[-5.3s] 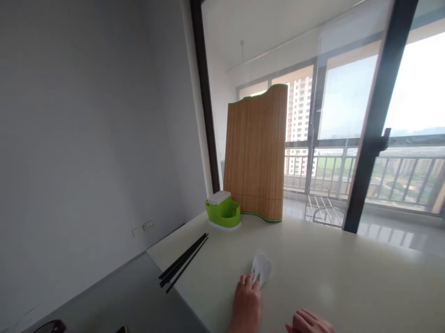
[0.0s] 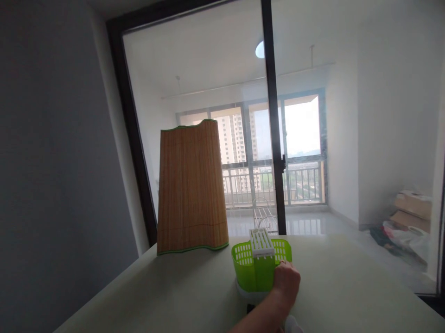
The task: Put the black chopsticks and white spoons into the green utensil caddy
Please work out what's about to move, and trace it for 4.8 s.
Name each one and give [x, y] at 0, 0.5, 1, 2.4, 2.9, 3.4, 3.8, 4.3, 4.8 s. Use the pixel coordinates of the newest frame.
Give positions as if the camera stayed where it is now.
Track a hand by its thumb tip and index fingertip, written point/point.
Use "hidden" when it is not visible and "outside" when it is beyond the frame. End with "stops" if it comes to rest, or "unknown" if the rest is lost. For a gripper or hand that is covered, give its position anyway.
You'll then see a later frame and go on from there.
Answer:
pair of black chopsticks: hidden hidden outside outside [228, 316] [239, 329] [218, 248] [249, 242] [252, 242]
left hand: [289, 270]/[289, 271] [259, 300]/[264, 289] outside outside [229, 323]/[233, 315] outside [223, 250]/[223, 246] [252, 241]/[251, 244] [250, 241]/[250, 236]

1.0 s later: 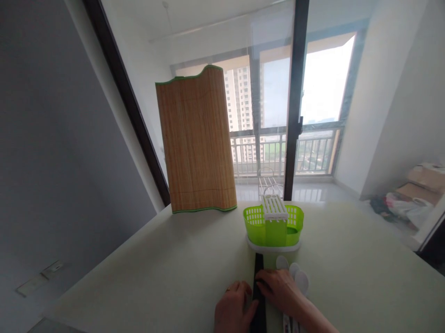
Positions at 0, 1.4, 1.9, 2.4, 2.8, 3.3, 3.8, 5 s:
pair of black chopsticks: [257, 291] [239, 278] [239, 261] [249, 270] [230, 209] [257, 205] stops
left hand: [250, 302]/[251, 298] [230, 288]/[233, 289] [241, 266]/[243, 261] [251, 275]/[255, 274] [235, 211]/[234, 208] [260, 204]/[258, 207] [259, 205]/[258, 200] [250, 299]/[251, 291]
right hand: [261, 283]/[257, 283] [263, 283]/[264, 287] [254, 301]/[245, 275] [252, 298]/[253, 300] [260, 283]/[251, 276] [260, 283]/[254, 282] [260, 281]/[255, 283] [259, 281]/[262, 288]

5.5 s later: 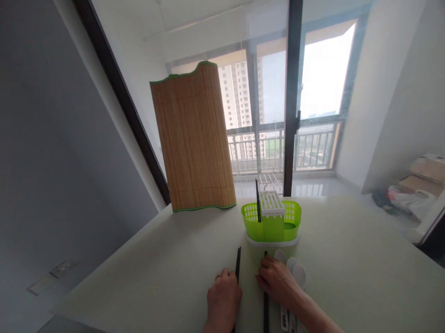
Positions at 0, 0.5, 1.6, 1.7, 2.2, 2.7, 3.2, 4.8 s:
pair of black chopsticks: [236, 287] [222, 289] [243, 265] [240, 258] [247, 198] [254, 202] stops
pair of black chopsticks: [266, 296] [266, 296] [266, 296] [266, 296] [266, 296] [266, 296] [266, 296] [246, 256]
left hand: [231, 285]/[234, 283] [223, 282]/[230, 283] [246, 268]/[249, 267] [242, 258]/[245, 258] [250, 193]/[249, 194] [259, 198]/[254, 201] [245, 216]/[244, 213] [250, 270]/[252, 262]
right hand: [259, 275]/[262, 282] [257, 278]/[260, 282] [252, 295]/[253, 296] [253, 291]/[251, 289] [257, 278]/[250, 277] [257, 278]/[253, 281] [257, 279]/[257, 284] [254, 290]/[249, 290]

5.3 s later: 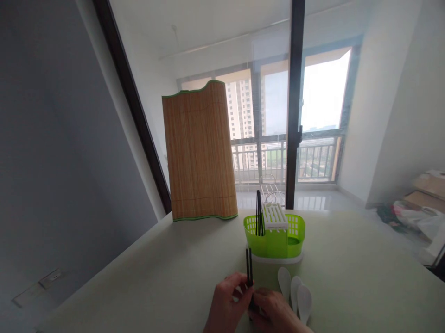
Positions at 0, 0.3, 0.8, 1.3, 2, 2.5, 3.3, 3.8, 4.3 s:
pair of black chopsticks: [250, 277] [234, 234] [251, 210] [254, 214] stops
white spoon: [284, 285] [284, 285] [284, 285] [284, 285] [284, 285] [277, 284] [250, 270] [252, 213] [250, 220]
left hand: [251, 287]/[255, 286] [238, 239]/[239, 237] [254, 208]/[252, 209] [256, 215]/[252, 213] [265, 264]/[265, 269] [275, 278]/[275, 279] [243, 255]/[244, 256] [247, 200]/[246, 199] [247, 212]/[246, 212]

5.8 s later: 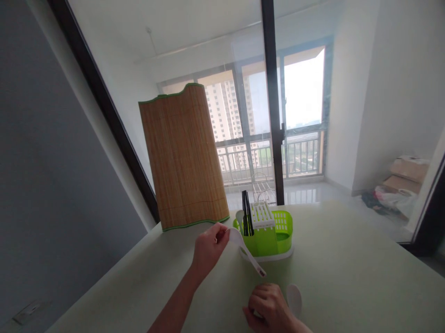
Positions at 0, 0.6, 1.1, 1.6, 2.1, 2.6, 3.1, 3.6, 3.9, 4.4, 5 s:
white spoon: [246, 251] [241, 221] stops
white spoon: [295, 305] [295, 305] [295, 305] [295, 305] [293, 312] [234, 225] [234, 222] [238, 222] stops
left hand: [228, 231]/[228, 237] [238, 212]/[237, 214] [229, 227]/[229, 225] [231, 255]/[231, 265] [235, 256]/[235, 265] [236, 257]/[237, 266] [238, 258]/[240, 267] stops
right hand: [247, 306]/[254, 319] [248, 304]/[254, 318] [246, 308]/[253, 319] [276, 275]/[272, 278] [300, 294]/[302, 302] [253, 206]/[255, 210] [244, 210]/[244, 216] [235, 241]/[236, 247] [261, 286]/[259, 288] [261, 286]/[259, 285] [283, 243]/[283, 240]

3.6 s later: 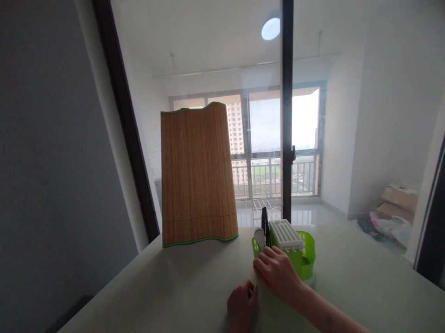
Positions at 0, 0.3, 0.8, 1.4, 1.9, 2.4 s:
green utensil caddy: [285, 254] [285, 254] [285, 254] [285, 254] [281, 256] [293, 248]
right hand: [257, 262]/[260, 269] [282, 321]/[280, 323] [281, 320]/[279, 319] [310, 266]/[308, 263] [299, 270]/[297, 264] [312, 261]/[312, 256]

